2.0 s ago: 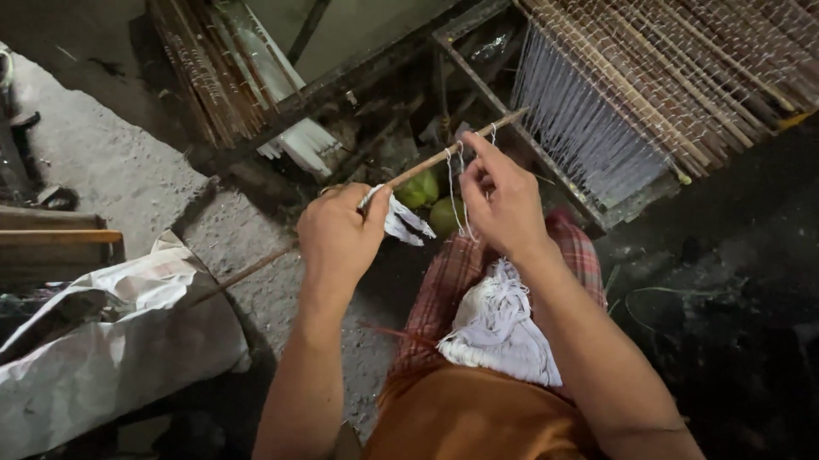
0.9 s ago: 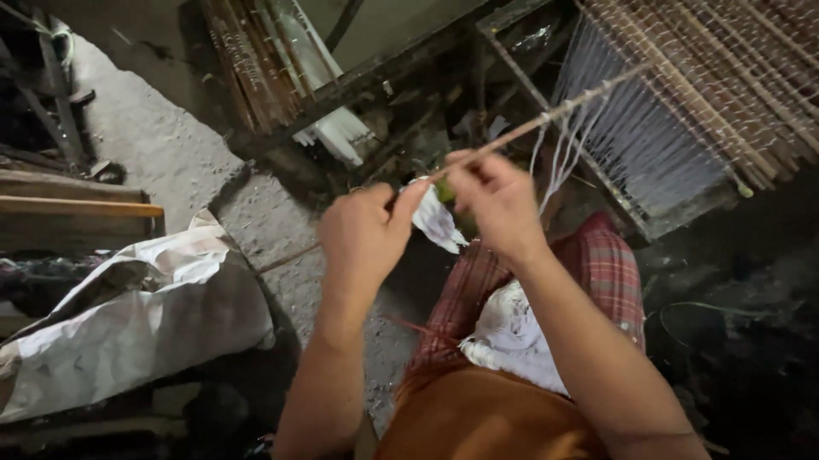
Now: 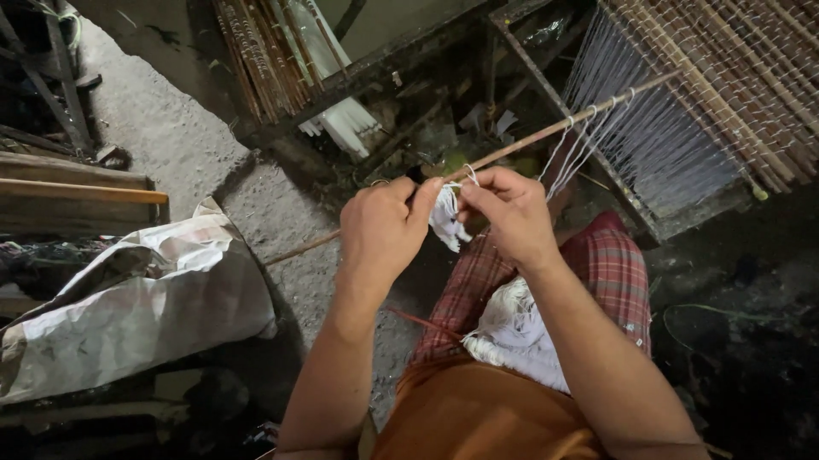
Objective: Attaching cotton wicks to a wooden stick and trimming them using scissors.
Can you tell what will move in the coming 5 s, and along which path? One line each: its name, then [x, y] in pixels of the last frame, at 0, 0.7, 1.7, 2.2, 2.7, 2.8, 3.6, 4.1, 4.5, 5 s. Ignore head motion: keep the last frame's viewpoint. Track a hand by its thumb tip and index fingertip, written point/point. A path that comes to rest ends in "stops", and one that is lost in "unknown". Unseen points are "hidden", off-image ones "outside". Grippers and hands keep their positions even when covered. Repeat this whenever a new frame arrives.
thin wooden stick: [473, 166] [470, 171] [469, 176] [464, 177] [475, 181] [483, 181] [445, 156] [391, 122] [376, 107] [402, 128]
small bunch of white cotton wicks: [447, 216] [447, 218] [447, 219] [446, 217] [455, 220] [460, 221] [429, 209] [398, 183] [391, 174] [382, 198]
left hand: [436, 180]/[413, 216] [445, 189]/[417, 219] [442, 194]/[413, 225] [439, 197]/[406, 228] [449, 198]/[414, 229] [452, 199]/[421, 229] [414, 180]/[412, 165] [365, 129]/[369, 134] [354, 121]/[351, 120] [373, 155]/[362, 157]
right hand: [461, 186]/[459, 183] [466, 180]/[463, 186] [488, 184]/[483, 182] [508, 169]/[499, 175] [529, 188]/[514, 192] [538, 187]/[529, 196] [546, 180]/[536, 193] [522, 209]/[520, 217] [513, 211]/[521, 228] [498, 196]/[502, 185]

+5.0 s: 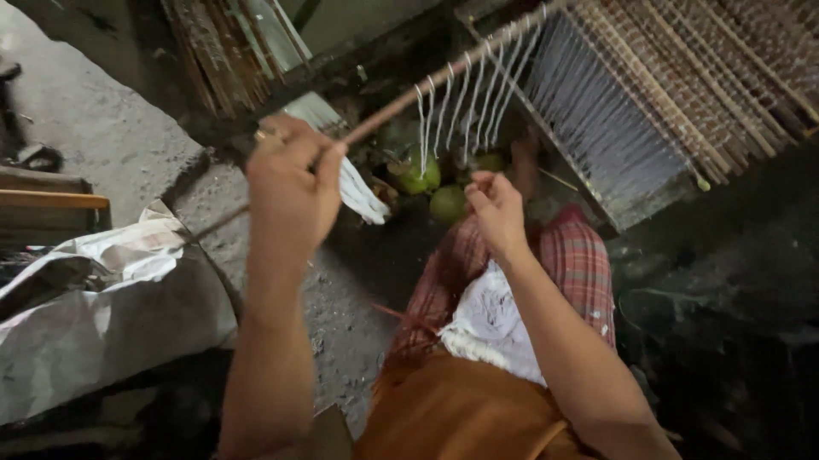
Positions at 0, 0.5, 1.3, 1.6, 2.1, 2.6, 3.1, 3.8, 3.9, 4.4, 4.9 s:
thin wooden stick: [377, 119] [397, 145] [469, 112] [484, 120] [494, 127] [486, 126] [484, 125] [492, 130] [491, 130] [488, 130] [479, 130]
small bunch of white cotton wicks: [358, 192] [385, 211] [391, 206] [390, 206] [398, 215] [394, 213] [392, 217] [396, 217] stops
left hand: [347, 147]/[336, 149] [370, 161]/[364, 160] [368, 184]/[339, 192] [373, 185]/[354, 206] [384, 184]/[363, 220] [383, 186]/[361, 220] [381, 188]/[360, 220] [386, 189]/[367, 220] [385, 190]/[367, 218] [395, 188]/[369, 223] [385, 195]/[360, 222]
right hand: [470, 190]/[473, 179] [440, 158]/[439, 115] [426, 128]/[425, 145] [401, 187]/[400, 180] [399, 193]/[400, 192] [420, 175]/[416, 177] [415, 179]/[417, 181] [403, 194]/[403, 190] [411, 187]/[411, 189] [407, 187]/[405, 194] [438, 175]/[430, 173]

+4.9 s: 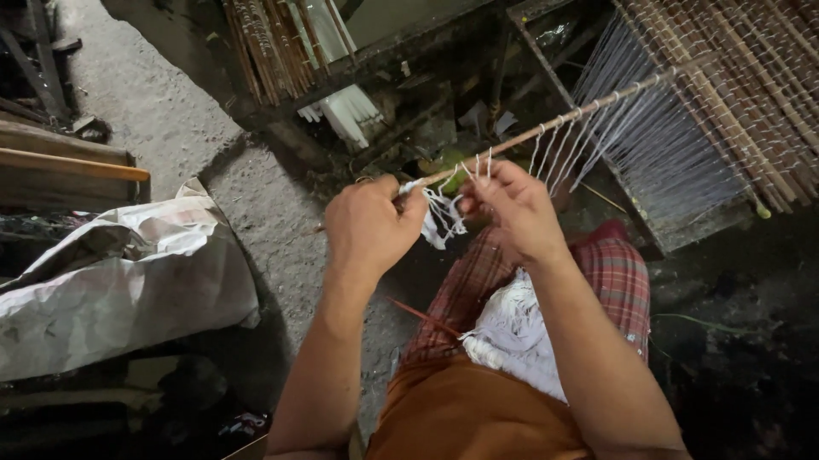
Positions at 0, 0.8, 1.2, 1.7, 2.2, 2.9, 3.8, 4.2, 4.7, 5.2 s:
thin wooden stick: [527, 134] [541, 148] [550, 141] [542, 139] [518, 124] [465, 84] [524, 136] [528, 123] [527, 131] [528, 131]
small bunch of white cotton wicks: [435, 216] [437, 220] [444, 216] [438, 221] [421, 203] [388, 180] [414, 224] [415, 220] [414, 222] [414, 231]
left hand: [423, 193]/[394, 218] [442, 195]/[399, 226] [439, 188]/[402, 225] [440, 191]/[401, 221] [414, 179]/[390, 199] [378, 143]/[350, 173] [417, 200]/[399, 189] [403, 203]/[369, 233] [407, 192]/[369, 239] [405, 197]/[381, 237]
right hand: [478, 177]/[470, 175] [519, 177]/[502, 184] [524, 183]/[520, 189] [525, 181]/[519, 186] [524, 180]/[519, 192] [495, 204]/[493, 210] [456, 170]/[448, 196] [443, 169]/[441, 181] [449, 188]/[444, 191] [432, 195]/[432, 204]

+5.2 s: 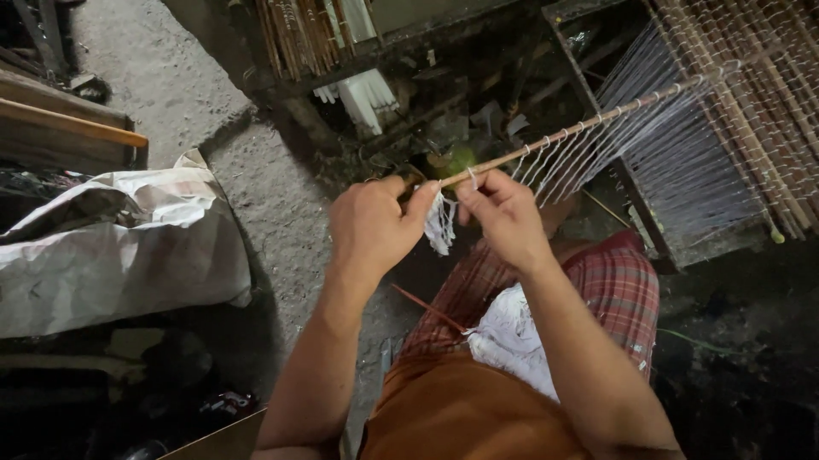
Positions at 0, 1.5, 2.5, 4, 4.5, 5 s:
thin wooden stick: [569, 130] [579, 141] [579, 141] [579, 141] [603, 143] [589, 124]
small bunch of white cotton wicks: [439, 221] [453, 219] [450, 218] [449, 215] [459, 230] [450, 222]
left hand: [435, 185]/[404, 224] [445, 188]/[414, 219] [445, 186]/[411, 225] [449, 187]/[404, 220] [464, 195]/[413, 230] [452, 187]/[403, 218]
right hand: [457, 186]/[457, 195] [473, 189]/[478, 187] [464, 189]/[464, 196] [509, 182]/[502, 183] [524, 197]/[515, 206] [527, 190]/[519, 204]

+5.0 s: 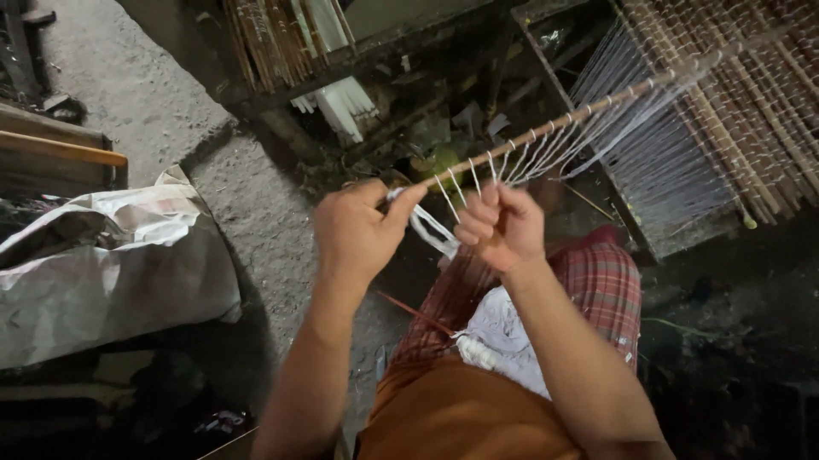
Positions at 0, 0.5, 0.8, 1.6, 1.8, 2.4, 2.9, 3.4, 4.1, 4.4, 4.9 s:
thin wooden stick: [557, 124] [508, 77] [511, 60] [495, 54] [492, 46] [513, 71] [511, 65] [542, 84] [524, 96] [529, 100] [546, 110]
small bunch of white cotton wicks: [429, 227] [414, 201] [410, 188] [401, 183] [404, 176] [403, 201] [400, 211] [412, 242] [405, 221] [416, 228] [413, 232]
left hand: [428, 193]/[381, 226] [413, 148]/[361, 186] [393, 121]/[351, 180] [394, 111]/[345, 170] [388, 105]/[346, 168] [403, 138]/[371, 143] [399, 148]/[368, 143] [399, 185]/[373, 144] [381, 217]/[396, 176] [387, 215]/[406, 186] [395, 216]/[407, 198]
right hand: [505, 190]/[498, 204] [500, 219]/[499, 230] [494, 220]/[496, 234] [484, 212]/[485, 233] [484, 214]/[488, 231] [426, 184]/[409, 158] [446, 255]/[445, 241] [407, 172]/[403, 191] [397, 205]/[409, 201] [428, 201]/[423, 201] [424, 207]/[422, 205]

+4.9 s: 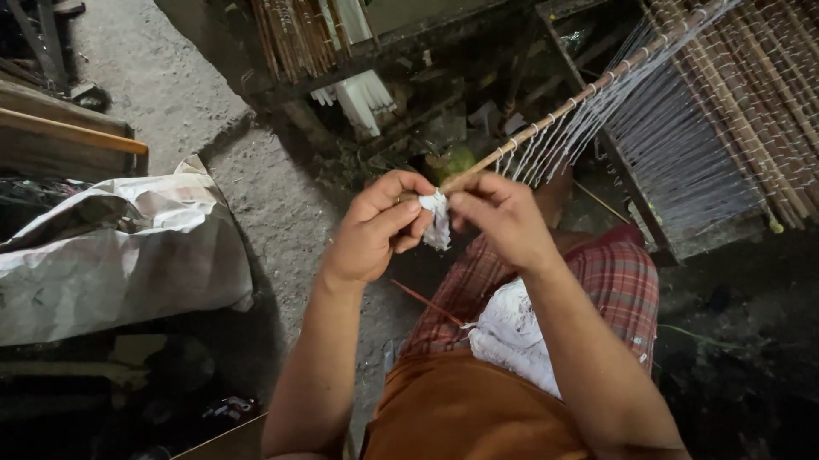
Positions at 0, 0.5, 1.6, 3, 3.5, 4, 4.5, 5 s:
thin wooden stick: [576, 100] [584, 103] [546, 94] [556, 98] [556, 91] [539, 74] [574, 90] [568, 94]
small bunch of white cotton wicks: [435, 220] [441, 222] [448, 231] [438, 226] [431, 219] [424, 202] [445, 223] [439, 218]
left hand: [418, 203]/[430, 186] [423, 206]/[433, 191] [423, 220]/[449, 193] [413, 217]/[436, 194] [406, 208]/[427, 187] [400, 187]/[422, 160] [423, 200]/[444, 179] [424, 202]/[438, 187]
right hand: [447, 195]/[445, 194] [457, 192]/[455, 197] [456, 183]/[448, 203] [486, 185]/[481, 187] [462, 224]/[458, 223] [476, 262]/[479, 254] [462, 191]/[455, 190] [477, 180]/[465, 192]

